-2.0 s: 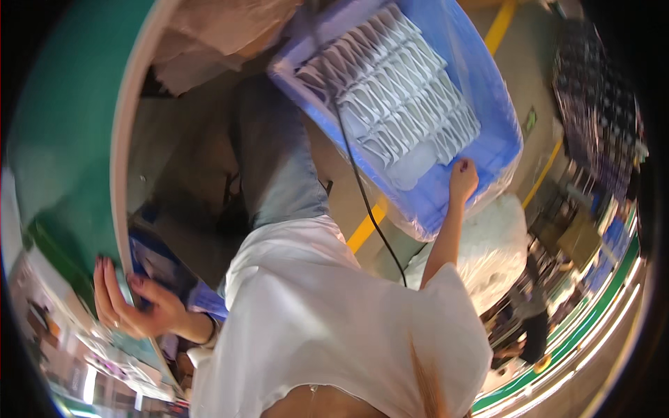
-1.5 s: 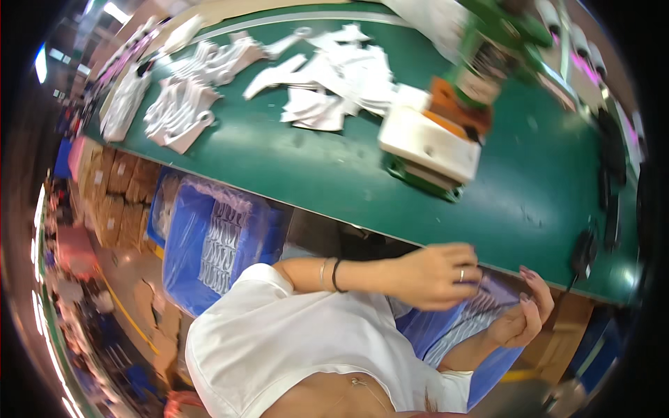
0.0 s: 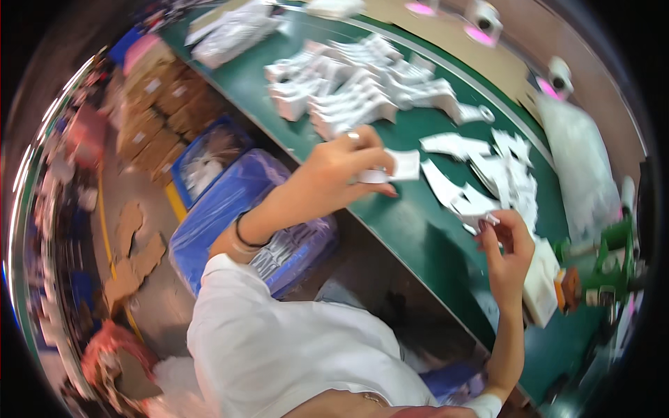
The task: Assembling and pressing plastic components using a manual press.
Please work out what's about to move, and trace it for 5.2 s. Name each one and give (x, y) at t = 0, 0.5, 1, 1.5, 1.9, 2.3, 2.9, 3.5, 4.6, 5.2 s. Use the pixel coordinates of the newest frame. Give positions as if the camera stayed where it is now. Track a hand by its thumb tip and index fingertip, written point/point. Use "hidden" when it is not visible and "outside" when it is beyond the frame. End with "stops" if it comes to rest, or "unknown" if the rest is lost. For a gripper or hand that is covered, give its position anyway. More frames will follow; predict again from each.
white ribbed plastic arm with ring: (389, 167) (404, 201) (399, 194) (423, 212) (453, 251) (470, 275) (509, 310) (548, 282) (543, 285) (545, 271)
white curved plastic cover: (483, 222) (474, 235) (451, 263) (472, 277) (473, 259) (483, 286) (517, 321) (550, 292) (546, 293) (549, 281)
left hand: (387, 190)/(388, 171) (385, 217)/(398, 194) (388, 215)/(390, 188) (410, 214)/(413, 205) (453, 237)/(455, 248) (469, 266)/(471, 269) (501, 301)/(506, 293) (535, 275)/(547, 263) (520, 276)/(546, 260) (531, 257)/(543, 248)
right hand: (486, 227)/(489, 217) (487, 245)/(495, 220) (450, 272)/(460, 250) (469, 285)/(477, 263) (464, 281)/(473, 263) (469, 298)/(481, 281) (499, 323)/(534, 310) (544, 305)/(566, 288) outside/(524, 416) unknown

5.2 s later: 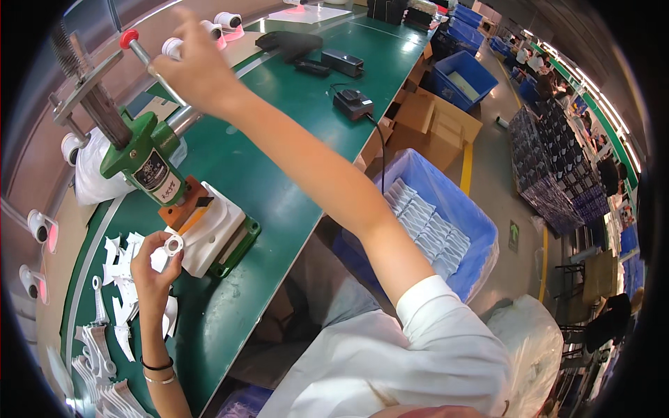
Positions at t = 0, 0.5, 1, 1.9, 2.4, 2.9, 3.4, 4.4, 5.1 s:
white ribbed plastic arm with ring: (186, 234) (252, 289) (242, 165) stops
white curved plastic cover: (194, 225) (264, 282) (256, 156) stops
white ribbed plastic arm with ring: (99, 303) (99, 303) (99, 303) (106, 288) (97, 288) (138, 288) (153, 295) (224, 220) (200, 222)
white curved plastic cover: hidden hidden hidden hidden (99, 290) (143, 290) (152, 290) (226, 219) (201, 220)
left hand: (178, 255)/(168, 239) (242, 318)/(232, 306) (130, 337)/(118, 328) (106, 277)/(100, 282) (72, 279)/(68, 282) (120, 300)/(130, 288) (147, 307)/(138, 300) (213, 255)/(196, 241) (190, 244)/(174, 231)
right hand: (160, 62)/(180, 17) (268, 276)/(254, 268) (265, 122)/(252, 114) (135, 314)/(125, 303) (104, 309)/(93, 281) (151, 295)/(132, 284) (161, 301)/(146, 293) (243, 222)/(237, 187) (201, 309)/(187, 277)

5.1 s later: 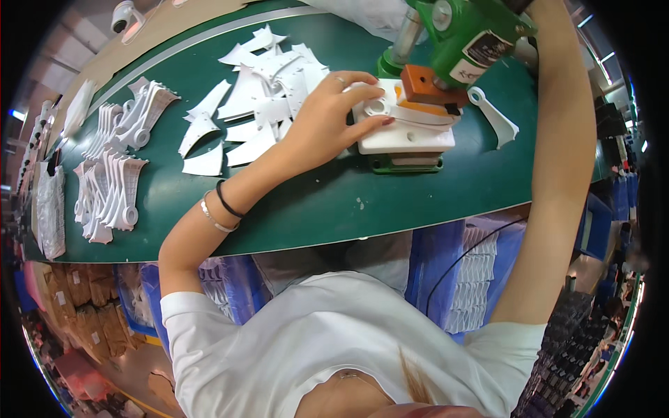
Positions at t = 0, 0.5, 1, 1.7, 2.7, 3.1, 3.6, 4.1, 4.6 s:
white ribbed plastic arm with ring: (406, 113) (418, 117) (407, 113) (512, 152) (478, 137) stops
white curved plastic cover: (420, 117) (428, 125) (423, 118) (502, 158) hidden hidden hidden hidden hidden
white ribbed plastic arm with ring: (149, 114) (149, 114) (149, 114) (149, 114) (171, 91) (174, 89) (175, 90) (175, 66) (241, 56)
white curved plastic cover: hidden hidden hidden hidden hidden hidden hidden (213, 112) (260, 61)
left hand: (386, 121)/(380, 94) (404, 132)/(393, 111) (381, 128)/(377, 97) (431, 239)/(461, 239) (176, 86)/(164, 77) (173, 107)/(162, 94) (165, 101)/(160, 98) (167, 77)/(161, 73) (231, 78)/(257, 62)
right hand: (471, 250)/(468, 193) (544, 294)/(522, 268) outside (525, 144)/(530, 128) (365, 201)/(346, 171) (236, 89)/(202, 93) (236, 96)/(204, 101) (234, 95)/(206, 98) (282, 54)/(296, 45)

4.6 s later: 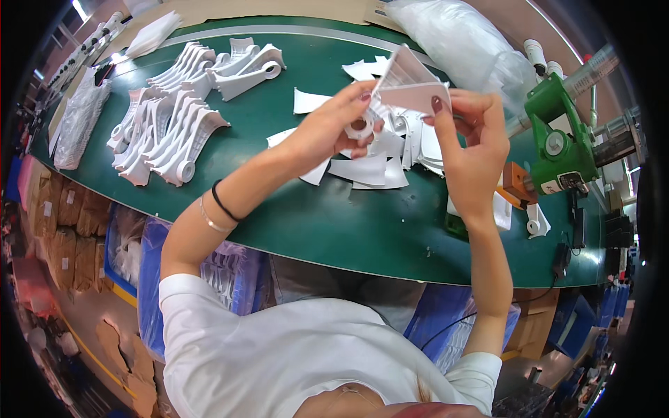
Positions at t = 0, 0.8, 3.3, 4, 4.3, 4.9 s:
white ribbed plastic arm with ring: (393, 82) (417, 123) (477, 190) (538, 209) (530, 210) (532, 225)
white curved plastic cover: (414, 98) (410, 144) (484, 194) (536, 203) (529, 207) (533, 230)
white ribbed plastic arm with ring: (249, 77) (249, 77) (249, 77) (249, 77) (249, 77) (268, 62)
left hand: (370, 94)/(385, 88) (393, 144)/(405, 118) (469, 195)/(475, 172) (463, 269)/(490, 259) (402, 205)/(421, 195) (276, 73)/(274, 62)
right hand: (437, 104)/(451, 104) (437, 156)/(450, 159) unknown

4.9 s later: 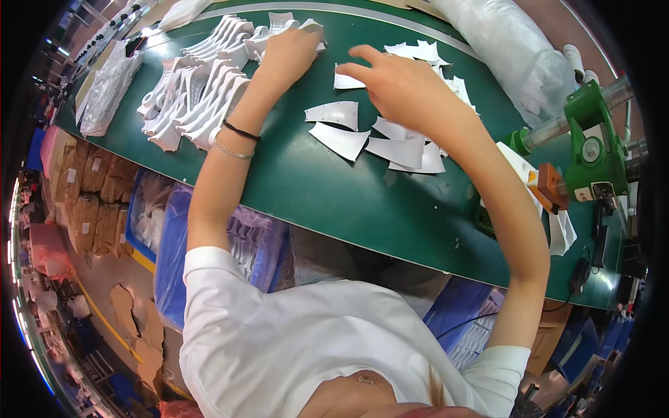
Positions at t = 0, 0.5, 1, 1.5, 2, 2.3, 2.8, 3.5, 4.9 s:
white ribbed plastic arm with ring: (305, 40) (318, 37) (444, 110) (447, 127) (449, 131) (449, 131) (448, 139) hidden (509, 175)
white curved plastic cover: (350, 76) (392, 66) (471, 137) (459, 147) (461, 146) (458, 146) (455, 155) hidden (514, 185)
left hand: (313, 51)/(312, 40) (315, 19)/(336, 3) (412, 136)/(444, 91) (412, 151)/(446, 111) (417, 159)/(445, 108) (418, 158)/(445, 107) (419, 165)/(444, 118) (462, 181)/(474, 166) (491, 207)/(488, 197)
right hand: (381, 92)/(352, 77) (404, 63)/(392, 48) (497, 140)/(512, 121) (480, 152)/(499, 147) (480, 156)/(498, 157) (477, 155)/(494, 154) (472, 157)/(489, 156) (463, 179)/(471, 153) (494, 200)/(503, 189)

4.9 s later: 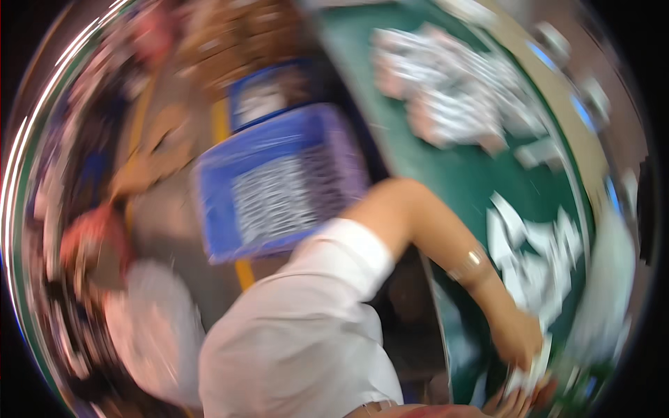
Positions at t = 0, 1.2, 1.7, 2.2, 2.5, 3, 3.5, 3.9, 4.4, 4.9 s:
white ribbed plastic arm with ring: (533, 368) (527, 367) (512, 409) (524, 387) (502, 409) outside (517, 414) outside stops
white curved plastic cover: (530, 376) (526, 379) outside (522, 400) outside outside (521, 411) hidden hidden hidden
white ribbed plastic arm with ring: (538, 155) (538, 155) (538, 155) (538, 155) (538, 155) (538, 155) (538, 155) (538, 155) (557, 167) (580, 203)
white curved plastic cover: (569, 272) (569, 272) (569, 272) (569, 272) (569, 272) (569, 272) (569, 272) (569, 272) (543, 240) (569, 265)
left hand: (510, 375)/(514, 367) (521, 381)/(525, 378) (521, 377)/(538, 366) (526, 374)/(539, 365) (504, 392)/(528, 390) outside (520, 322)/(533, 332) (545, 162)/(539, 140) (539, 162)/(534, 158) (573, 180)/(567, 184)

